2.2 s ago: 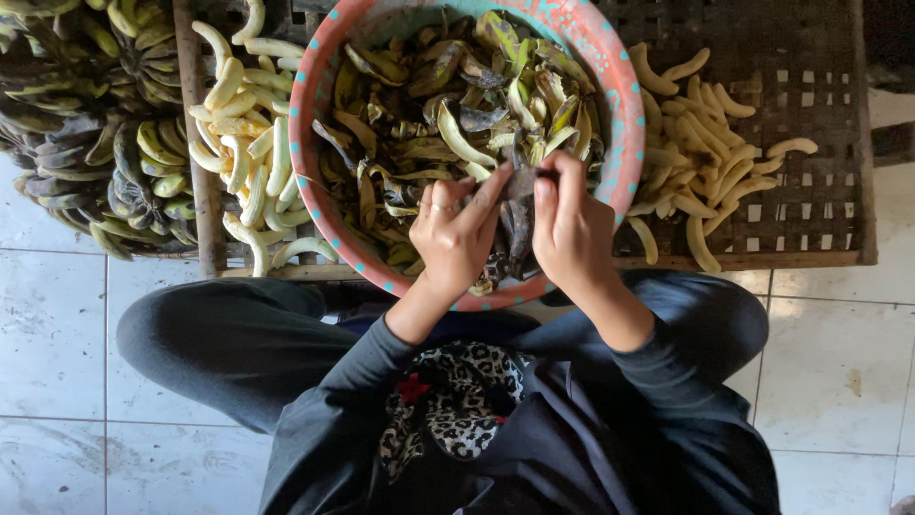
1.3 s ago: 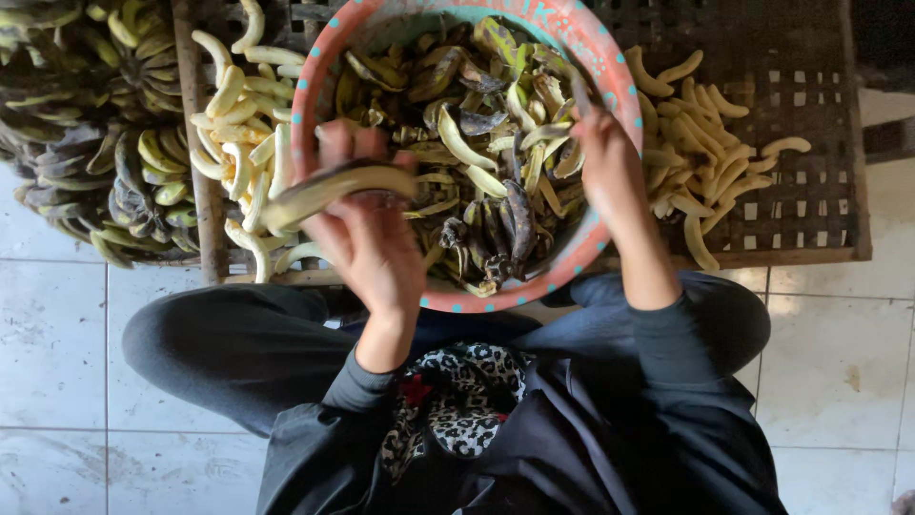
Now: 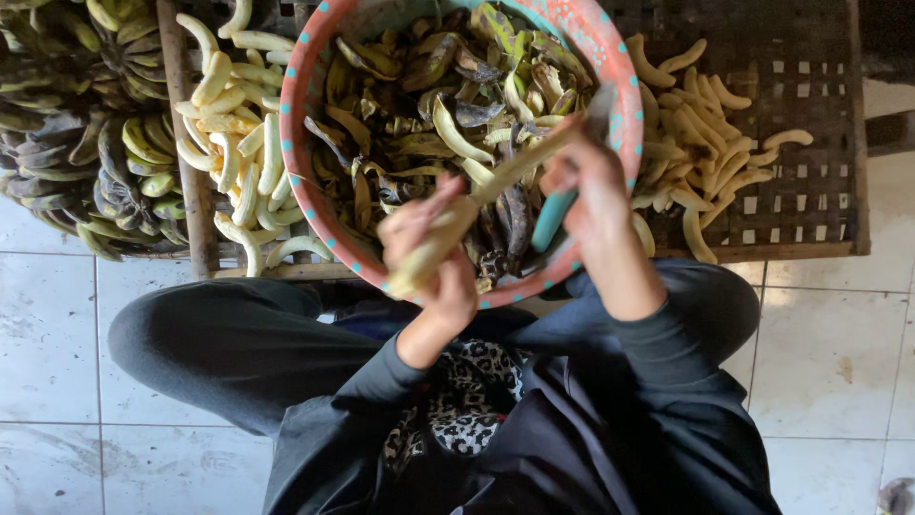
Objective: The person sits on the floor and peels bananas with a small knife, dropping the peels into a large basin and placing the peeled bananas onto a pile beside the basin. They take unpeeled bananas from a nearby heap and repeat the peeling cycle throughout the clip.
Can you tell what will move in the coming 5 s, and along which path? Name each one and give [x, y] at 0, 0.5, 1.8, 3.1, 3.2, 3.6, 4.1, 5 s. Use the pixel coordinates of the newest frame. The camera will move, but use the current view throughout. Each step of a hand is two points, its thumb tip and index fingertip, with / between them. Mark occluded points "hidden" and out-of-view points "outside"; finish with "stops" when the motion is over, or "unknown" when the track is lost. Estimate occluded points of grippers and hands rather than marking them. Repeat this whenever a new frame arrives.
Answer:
small knife with teal handle: [569, 179] [509, 213] [547, 152] [570, 168] [625, 142] [745, 125] [583, 196] [569, 209]
small banana: [433, 246] [436, 185] [484, 186] [535, 143] [594, 116] [723, 138] [687, 175] [687, 175]
left hand: [452, 245]/[423, 211] [399, 183]/[422, 151] [479, 191]/[493, 178] [506, 169]/[516, 145] [525, 187]/[513, 164] [540, 244]/[514, 219] [534, 211]/[536, 171] [526, 214]/[533, 185]
right hand: [563, 131]/[557, 131] [471, 222]/[480, 189] [505, 167]/[504, 159] [536, 168]/[548, 147] [588, 154]/[607, 135] [713, 146]/[738, 130] [586, 204]/[610, 154] [575, 179]/[563, 192]

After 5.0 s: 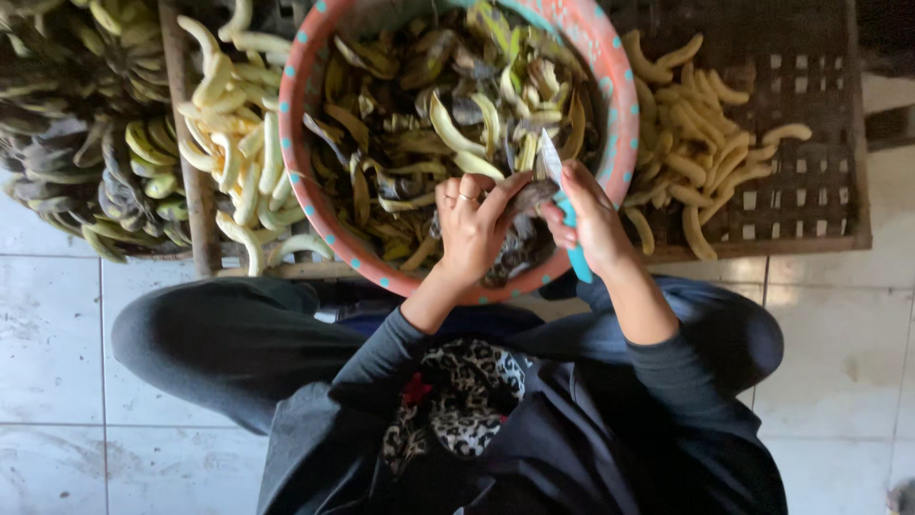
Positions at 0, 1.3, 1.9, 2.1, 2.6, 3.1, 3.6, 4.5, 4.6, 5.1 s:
small knife with teal handle: [563, 203] [529, 176] [554, 146] [539, 175] [523, 183] [583, 129] [675, 111] [561, 184] [532, 193] [511, 198]
small banana: [526, 197] [475, 184] [442, 174] [473, 184] [482, 175] [415, 167] [643, 119] [646, 134] stops
small banana: hidden hidden hidden hidden hidden hidden hidden [486, 169] [489, 178] [496, 207]
left hand: [520, 208]/[526, 178] [449, 178]/[472, 168] [419, 167]/[424, 160] [458, 173]/[461, 175] [479, 185]/[459, 165] [393, 164]/[400, 144] [501, 203]/[483, 174] [497, 183]/[491, 169] [492, 185]/[489, 172] [503, 200]/[511, 197]
right hand: [568, 172]/[557, 186] [497, 168]/[490, 169] [516, 155]/[520, 130] [492, 176]/[491, 171] [505, 168]/[502, 185] [539, 125]/[542, 109] [628, 137]/[644, 129] [556, 183]/[564, 144] [538, 197]/[547, 150] [521, 202]/[524, 180]

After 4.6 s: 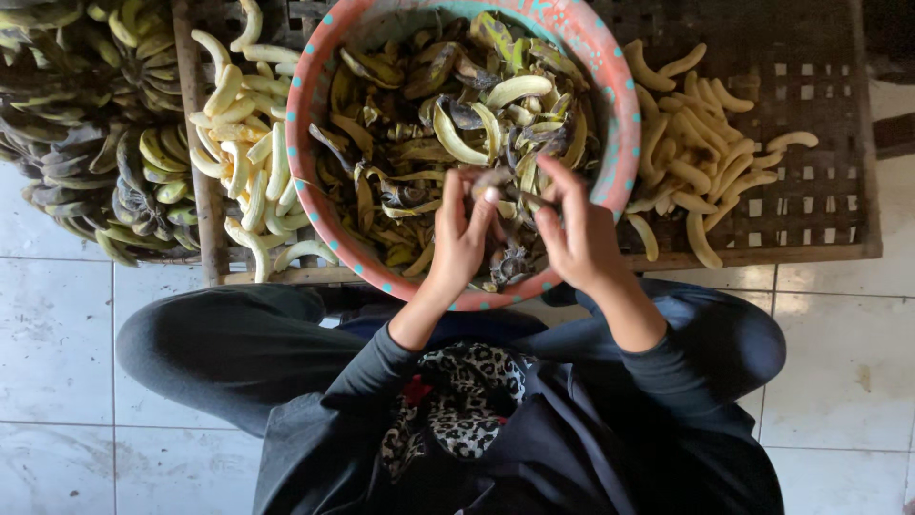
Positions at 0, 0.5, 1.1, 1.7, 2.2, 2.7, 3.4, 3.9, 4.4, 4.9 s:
small knife with teal handle: [535, 202] [514, 206] [545, 205] [523, 222] [504, 238] [500, 220] [482, 203] [474, 212] [476, 225] hidden
small banana: [492, 186] [499, 215] [489, 214] [407, 178] [467, 201] [483, 196] [435, 176] [444, 174] [439, 177] [468, 182]
left hand: [495, 193]/[492, 180] [505, 209]/[514, 205] [485, 206]/[495, 188] [370, 185]/[393, 137] [433, 174]/[480, 181] [464, 187]/[474, 152] [406, 174]/[441, 156] [434, 190]/[439, 150] [443, 204]/[429, 155] [458, 200]/[453, 157]
right hand: [540, 205]/[549, 158] [524, 210]/[526, 188] [542, 169]/[529, 190] [541, 151]/[551, 110] [498, 245]/[491, 210] [516, 215]/[511, 195] [499, 208]/[486, 180] [487, 220]/[466, 180] [479, 229]/[463, 193] [503, 186]/[497, 164]

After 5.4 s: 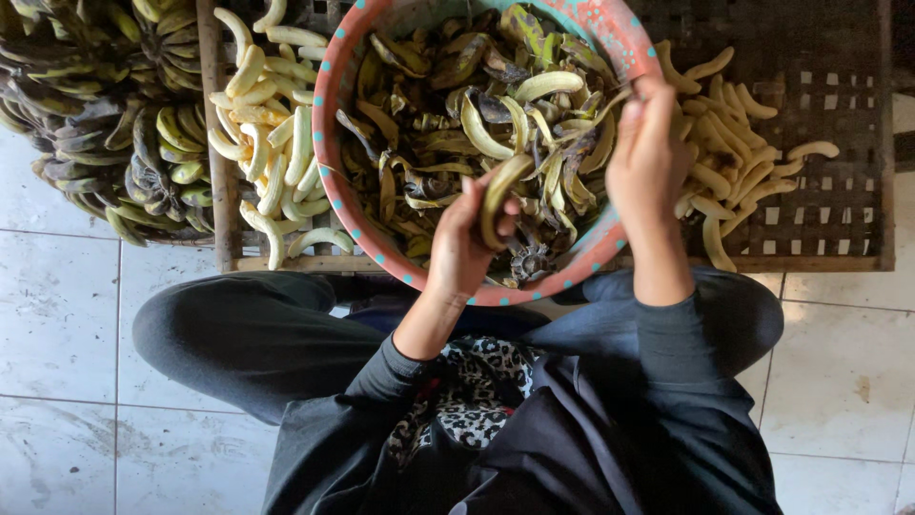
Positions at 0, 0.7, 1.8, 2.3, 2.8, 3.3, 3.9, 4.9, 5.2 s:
small knife with teal handle: hidden [562, 180] [551, 199] [568, 188] [641, 136] [668, 148] [702, 150] [556, 203] [579, 190]
small banana: [497, 197] [510, 186] [499, 207] [483, 192] [432, 168] [641, 128] [718, 87] stops
banana peel: hidden hidden hidden [524, 192] [574, 117] [528, 39] stops
left hand: [473, 184]/[508, 160] [522, 208]/[508, 166] [518, 217]/[496, 202] [502, 203]/[495, 173] [436, 163]/[432, 138] [515, 217]/[494, 184] [510, 237]/[506, 208] [527, 210]/[536, 197] [535, 229]/[524, 197]
right hand: [634, 102]/[638, 87] [537, 166]/[532, 165] [534, 188]/[525, 188] [559, 172]/[550, 174] [600, 124]/[599, 111] [629, 144]/[641, 140] [684, 146]/[688, 139] [563, 216]/[570, 188] [558, 206]/[556, 205]

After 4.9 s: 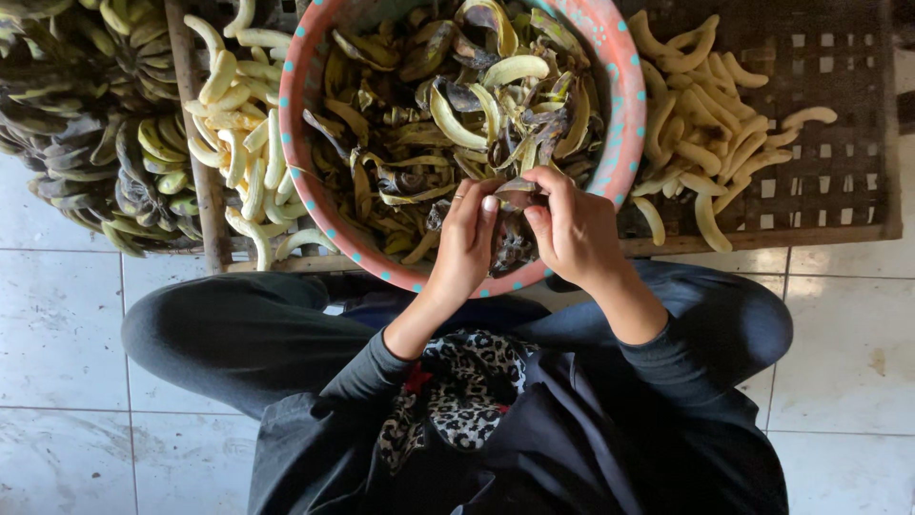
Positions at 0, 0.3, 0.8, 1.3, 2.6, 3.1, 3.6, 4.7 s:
small knife with teal handle: [520, 187] [545, 173] [583, 151] hidden [559, 147] [514, 213] hidden hidden
small banana: [503, 200] [500, 206] [378, 209] [429, 186] [398, 229] [424, 191] [436, 204] [459, 185]
left hand: [492, 197]/[501, 182] [504, 216]/[489, 183] [417, 217]/[389, 181] [450, 195]/[428, 163] [382, 235]/[369, 183] [402, 184]/[420, 145] [402, 179]/[440, 150] [464, 202]/[450, 155]
right hand: [528, 201]/[533, 171] [524, 191]/[524, 190] [584, 107]/[561, 138] [514, 158]/[514, 146] [573, 106]/[561, 109] [468, 215]/[474, 195] [471, 224]/[474, 213] [467, 198]/[477, 154]

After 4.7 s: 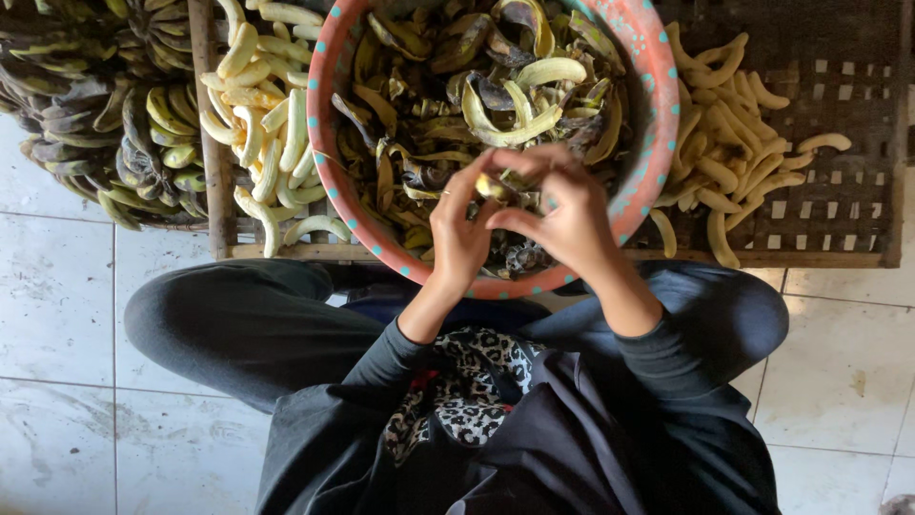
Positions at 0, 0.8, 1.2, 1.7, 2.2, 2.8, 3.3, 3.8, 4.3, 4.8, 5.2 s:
small knife with teal handle: hidden hidden [685, 158] hidden hidden [576, 189] [529, 212] [602, 174] [581, 196] [557, 221] hidden
small banana: [495, 186] [481, 165] [650, 133] hidden hidden hidden hidden hidden hidden hidden hidden
small banana: hidden hidden hidden hidden [549, 220] [551, 217] [519, 203] [397, 278] [476, 193] stops
left hand: [493, 202]/[486, 155] [481, 167]/[455, 123] [515, 201]/[508, 165] [504, 233]/[518, 200] [553, 227]/[559, 195] [553, 208]/[562, 188] [517, 207]/[530, 176] [418, 276]/[383, 229] [429, 165]/[477, 159] [429, 174]/[476, 161] [436, 167]/[475, 163]
right hand: [505, 200]/[521, 158] [545, 143]/[564, 116] [657, 145]/[658, 140] [632, 156]/[642, 141] [615, 166]/[628, 139] [589, 209]/[598, 172] [551, 213]/[547, 212] [605, 130]/[582, 162] [515, 235]/[515, 196] [506, 241]/[507, 206] [517, 218]/[509, 196]

